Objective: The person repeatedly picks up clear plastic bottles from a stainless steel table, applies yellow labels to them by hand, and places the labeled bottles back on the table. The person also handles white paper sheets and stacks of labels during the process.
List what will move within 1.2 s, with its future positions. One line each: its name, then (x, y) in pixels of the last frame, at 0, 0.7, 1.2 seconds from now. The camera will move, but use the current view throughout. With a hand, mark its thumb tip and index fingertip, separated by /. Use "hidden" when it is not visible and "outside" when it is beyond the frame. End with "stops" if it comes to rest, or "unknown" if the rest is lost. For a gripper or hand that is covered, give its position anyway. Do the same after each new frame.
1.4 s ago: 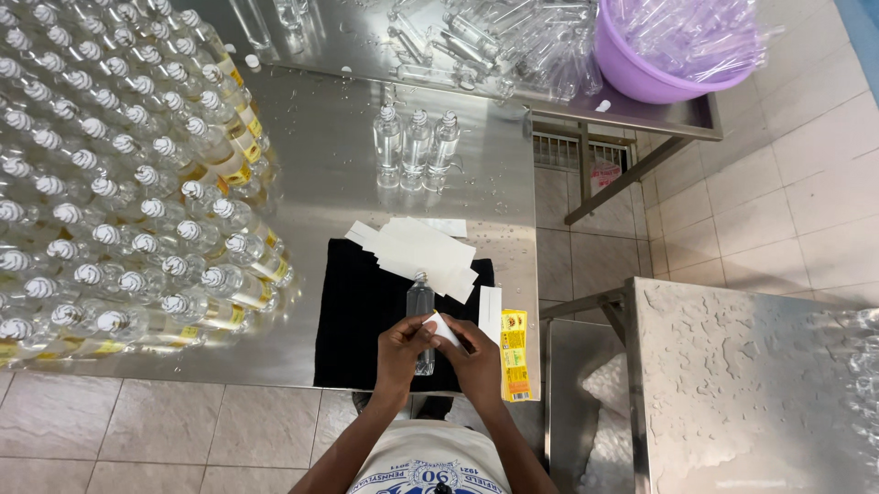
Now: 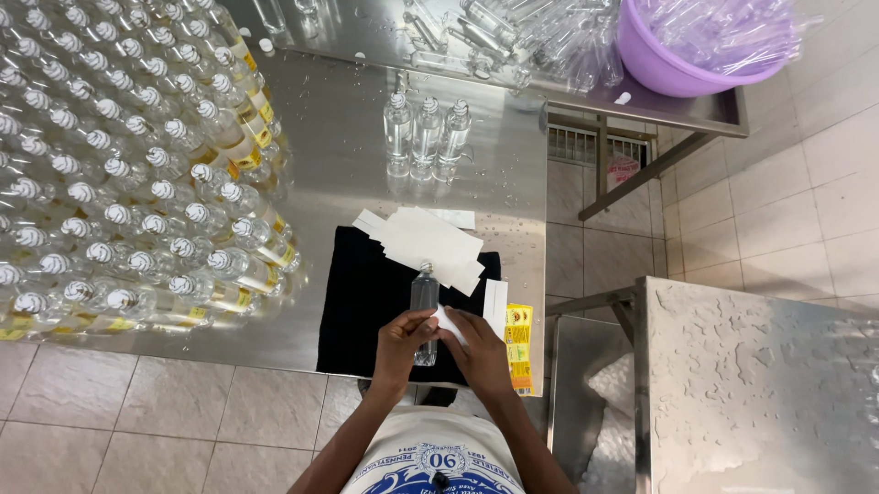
white label backing sheet: (449, 327) (451, 340) (411, 333)
left hand: (434, 322)/(436, 313) (436, 322)/(441, 310) (407, 304)/(397, 281)
right hand: (440, 331)/(447, 308) (454, 317)/(454, 312) (469, 311)/(464, 303)

